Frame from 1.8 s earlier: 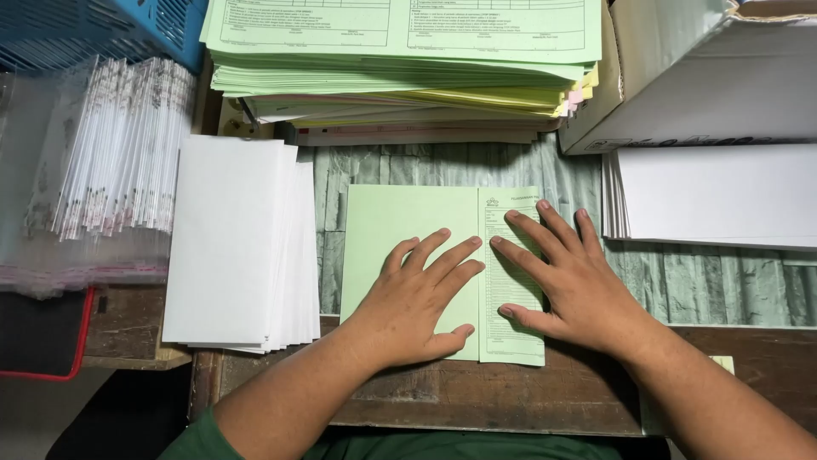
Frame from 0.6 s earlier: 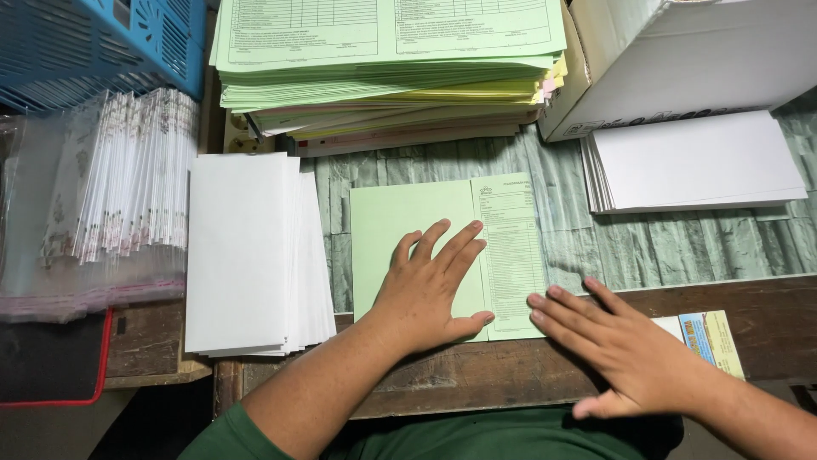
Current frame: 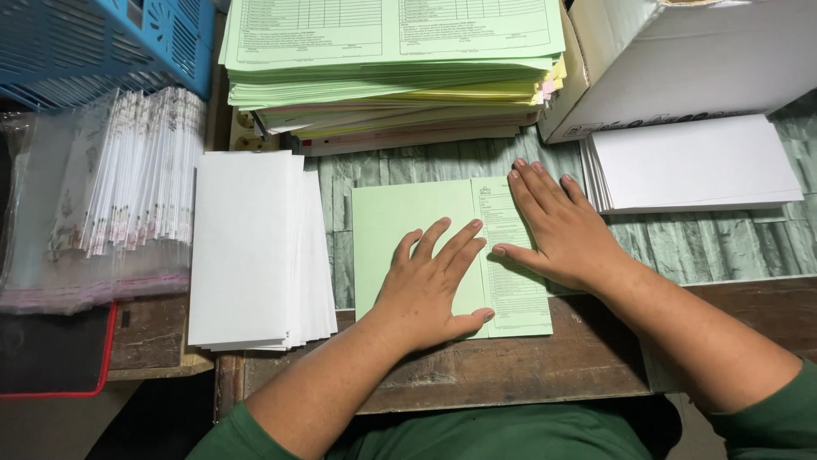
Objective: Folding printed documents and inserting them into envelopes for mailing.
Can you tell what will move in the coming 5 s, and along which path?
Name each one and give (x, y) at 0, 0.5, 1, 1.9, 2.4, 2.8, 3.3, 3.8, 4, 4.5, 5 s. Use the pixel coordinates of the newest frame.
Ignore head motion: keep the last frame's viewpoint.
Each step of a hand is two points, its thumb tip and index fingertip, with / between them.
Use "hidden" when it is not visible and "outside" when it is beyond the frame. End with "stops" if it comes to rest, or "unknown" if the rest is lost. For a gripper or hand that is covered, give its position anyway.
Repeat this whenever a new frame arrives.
green printed form: (452, 259) (450, 256) (454, 255) (500, 246) (503, 262) (487, 252) (476, 247) (471, 251) stops
left hand: (489, 315)/(480, 243) (491, 311)/(480, 239) (493, 310)/(487, 231) (463, 280)/(450, 224) (474, 304)/(469, 252) (462, 301)/(471, 240) (475, 280)/(462, 217) (479, 297)/(468, 214) (479, 297)/(469, 216) (482, 302)/(470, 218) (486, 301)/(470, 214)
right hand: (493, 254)/(509, 178) (518, 351)/(531, 260) (532, 262)/(566, 194) (590, 244)/(569, 247) (529, 261)/(524, 248) (526, 276)/(519, 251) (507, 281)/(509, 205) (498, 290)/(497, 202) (500, 292)/(498, 203) (503, 291)/(501, 202) (519, 362)/(516, 267)

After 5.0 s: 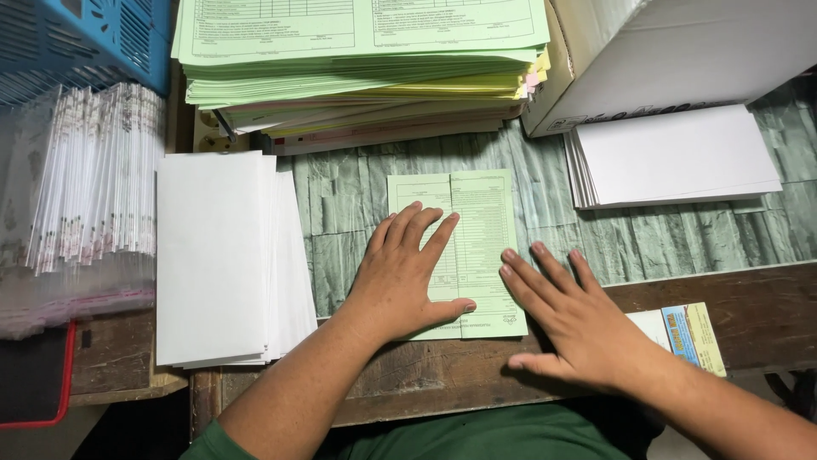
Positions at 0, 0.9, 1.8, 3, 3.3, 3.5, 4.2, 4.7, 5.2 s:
green printed form: (456, 254) (458, 257) (449, 259) (440, 240) (451, 235) stops
left hand: (473, 304)/(454, 215) (469, 309)/(452, 220) (471, 318)/(422, 189) (425, 239)/(406, 224) (440, 258)/(453, 240) (449, 266)/(462, 230) (453, 275)/(459, 229) stops
right hand: (507, 366)/(502, 269) (481, 237)/(494, 179) (494, 262)/(515, 174) (483, 260)/(471, 234) (488, 253)/(476, 230) (490, 254)/(484, 212) (492, 258)/(483, 204) stops

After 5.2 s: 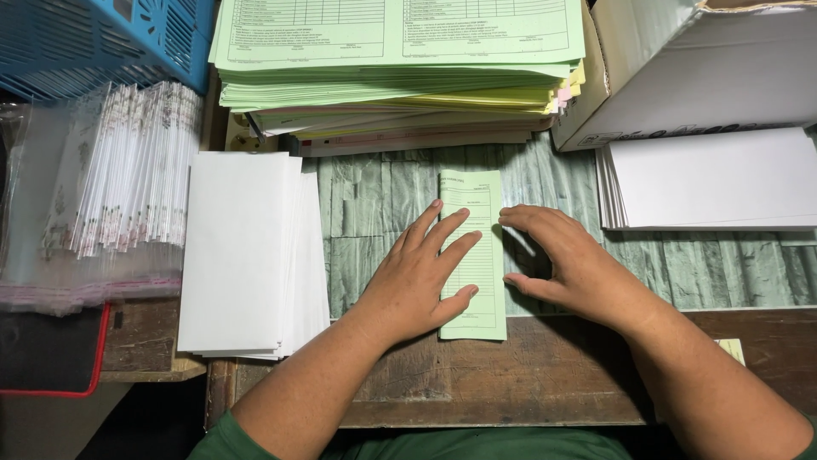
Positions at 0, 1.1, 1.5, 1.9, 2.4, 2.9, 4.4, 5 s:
white envelope: (715, 178) (715, 178) (715, 178) (715, 178) (715, 178) (711, 186) (741, 157) (463, 246)
left hand: (471, 290)/(475, 238) (467, 279)/(460, 211) (441, 287)/(451, 209) (414, 411)/(455, 348) (474, 315)/(481, 271) (490, 319)/(490, 275) (482, 298)/(486, 249) (442, 225)/(460, 229)
right hand: (509, 278)/(499, 222) (477, 282)/(482, 216) (477, 283)/(483, 216) (478, 284)/(483, 214) (518, 256)/(514, 233) (685, 242)/(675, 182) (816, 183)/outside (522, 233)/(535, 184)

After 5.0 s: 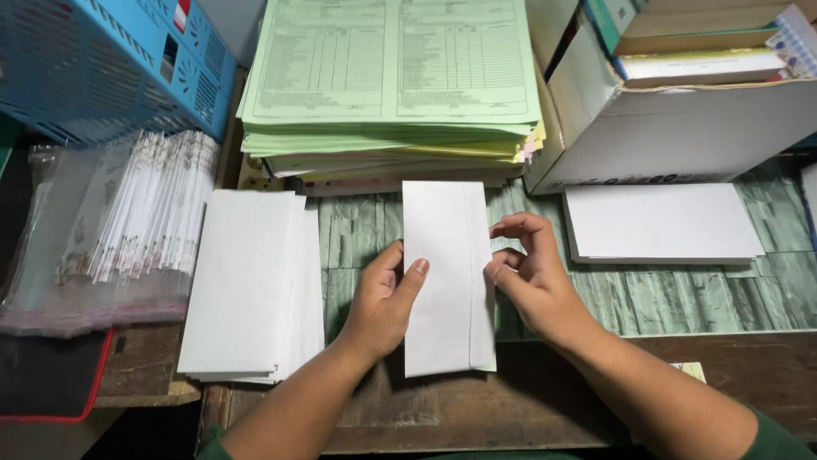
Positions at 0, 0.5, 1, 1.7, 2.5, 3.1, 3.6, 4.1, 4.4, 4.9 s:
green printed form: (464, 284) (464, 284) (464, 284) (464, 284) (464, 284) (503, 293) (517, 290) (525, 281) (541, 245) (514, 260)
white envelope: (448, 277) (441, 270) (440, 260) (449, 268) (431, 261) (401, 246) (405, 246) (407, 246) (412, 251) (414, 245)
left hand: (428, 252)/(443, 256) (429, 279)/(442, 269) (424, 264)/(375, 201) (463, 310)/(401, 212) (420, 291)/(368, 200) (407, 268)/(339, 189) (408, 270)/(341, 193) (410, 268)/(339, 194) (415, 272)/(346, 200) (423, 273)/(350, 199)
right hand: (498, 264)/(508, 221) (464, 300)/(475, 237) (484, 285)/(485, 238) (475, 300)/(465, 284) (494, 299)/(484, 284) (496, 300)/(481, 230) (501, 319)/(521, 232) (517, 302)/(524, 239) (543, 257)/(533, 224) (507, 261)/(508, 226)

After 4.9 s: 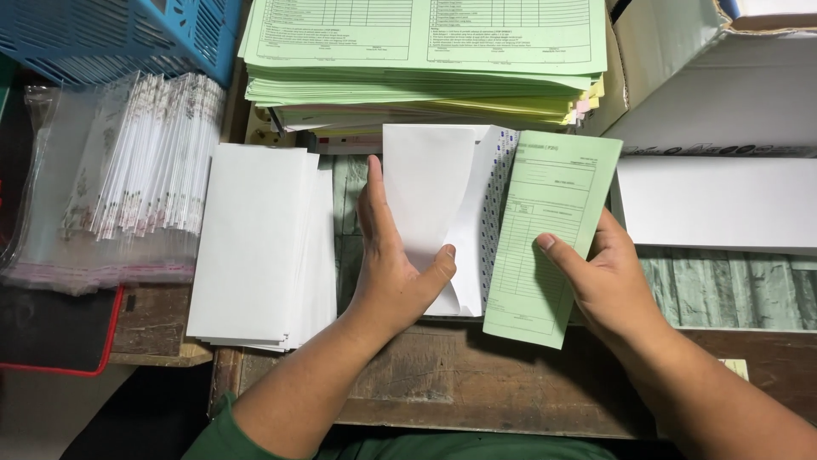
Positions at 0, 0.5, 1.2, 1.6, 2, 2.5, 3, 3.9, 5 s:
green printed form: (551, 238) (551, 241) (538, 234) (532, 237) (553, 223) (535, 238) (525, 250) (533, 244) (534, 250)
white envelope: (442, 220) (442, 222) (446, 232) (447, 227) (451, 224) (451, 230) stops
left hand: (448, 250)/(369, 161) (448, 247)/(368, 162) (455, 251)/(374, 165) (461, 260)/(373, 164) (459, 261)/(372, 163) (467, 266)/(379, 166) (472, 276)/(383, 164) stops
right hand: (545, 240)/(549, 199) (560, 235)/(564, 197) (542, 245)/(578, 176) (537, 249)/(552, 186) (550, 238)/(576, 175) (536, 254)/(550, 189) (526, 260)/(535, 198) (533, 260)/(533, 204) (530, 265)/(532, 210)

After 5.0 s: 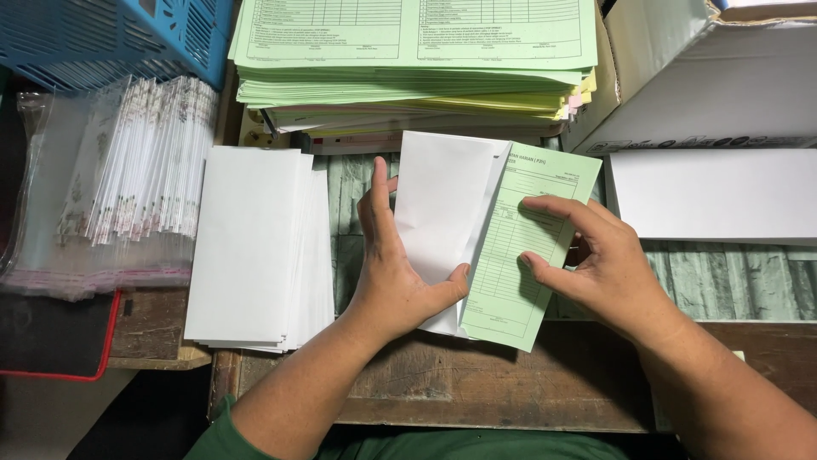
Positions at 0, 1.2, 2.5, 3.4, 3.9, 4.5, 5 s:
white envelope: (448, 233) (458, 235) (474, 242) (491, 219) (517, 271) (503, 245) (471, 280)
left hand: (464, 271)/(375, 165) (485, 282)/(383, 164) (457, 255)/(425, 185) (459, 255)/(446, 219) (475, 279)/(475, 265) (419, 263)/(427, 234) (389, 320)/(420, 312)
right hand: (526, 261)/(527, 205) (514, 273)/(510, 212) (515, 263)/(511, 220) (540, 246)/(572, 169) (566, 290)/(554, 250) (587, 263)/(570, 234) (529, 274)/(532, 258)

